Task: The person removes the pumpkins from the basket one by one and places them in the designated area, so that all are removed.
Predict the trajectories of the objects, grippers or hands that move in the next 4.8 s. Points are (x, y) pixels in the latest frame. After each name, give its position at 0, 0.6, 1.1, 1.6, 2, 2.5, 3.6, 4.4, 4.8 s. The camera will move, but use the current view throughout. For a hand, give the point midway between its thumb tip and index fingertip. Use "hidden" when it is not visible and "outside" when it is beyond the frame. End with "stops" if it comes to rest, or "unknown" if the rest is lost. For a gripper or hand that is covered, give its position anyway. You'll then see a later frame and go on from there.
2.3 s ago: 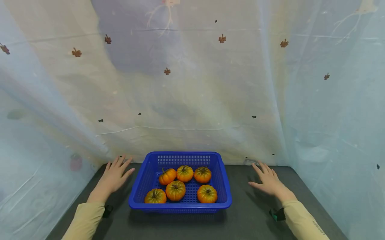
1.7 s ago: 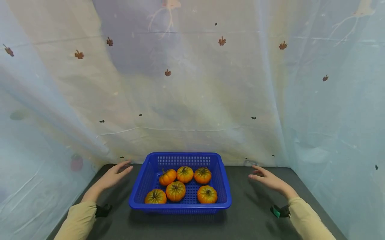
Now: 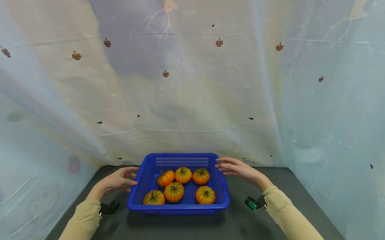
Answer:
right hand: (216, 164) (204, 170) (199, 171) (194, 175) (194, 180) (193, 184) (197, 193) stops

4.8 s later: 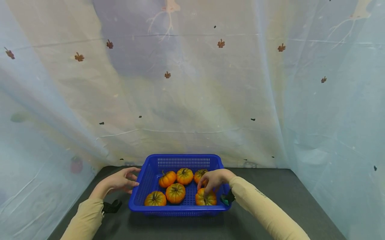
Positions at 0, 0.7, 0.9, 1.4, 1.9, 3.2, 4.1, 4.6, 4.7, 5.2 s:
small orange pumpkin: (206, 198) (207, 183) (211, 176) (222, 167) (237, 166) (241, 179) (240, 179) (240, 181) (240, 181) (244, 177)
right hand: (199, 194) (203, 176) (208, 169) (221, 159) (239, 160) (244, 176) (243, 177) (244, 178) (244, 178) (249, 172)

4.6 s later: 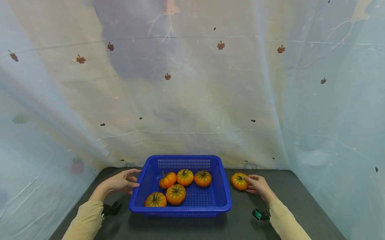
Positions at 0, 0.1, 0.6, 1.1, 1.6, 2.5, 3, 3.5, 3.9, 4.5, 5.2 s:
right hand: (244, 179) (245, 179) (249, 173) (240, 153) (224, 150) (204, 153) (198, 157) (196, 162) (195, 163) (194, 169) (199, 180)

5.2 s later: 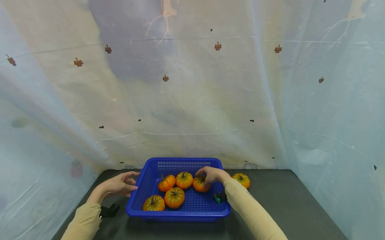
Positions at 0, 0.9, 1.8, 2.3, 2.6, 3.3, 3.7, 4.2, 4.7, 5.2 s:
small orange pumpkin: (202, 183) (200, 187) (199, 188) (200, 181) (203, 175) (224, 163) (241, 163) (255, 170) (260, 178) (260, 184)
right hand: (198, 183) (197, 188) (196, 188) (197, 181) (201, 175) (221, 162) (239, 162) (255, 169) (259, 177) (258, 183)

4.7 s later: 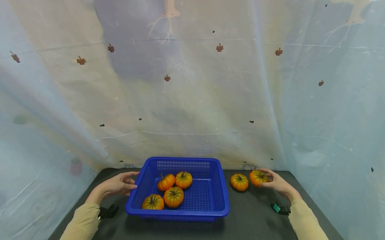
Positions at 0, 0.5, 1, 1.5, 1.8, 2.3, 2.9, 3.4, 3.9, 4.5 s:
right hand: (257, 177) (256, 184) (254, 183) (254, 180) (254, 180) (257, 174) (244, 160) (225, 156) (207, 159) (192, 165)

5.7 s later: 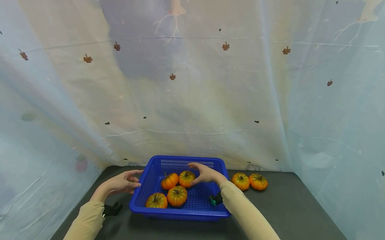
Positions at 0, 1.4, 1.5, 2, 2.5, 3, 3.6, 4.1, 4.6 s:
small orange pumpkin: (187, 179) (188, 182) (188, 183) (189, 185) (189, 186) (193, 181) (201, 172) (216, 164) (240, 161)
right hand: (186, 175) (186, 183) (186, 183) (185, 186) (185, 186) (189, 182) (198, 171) (213, 164) (237, 161)

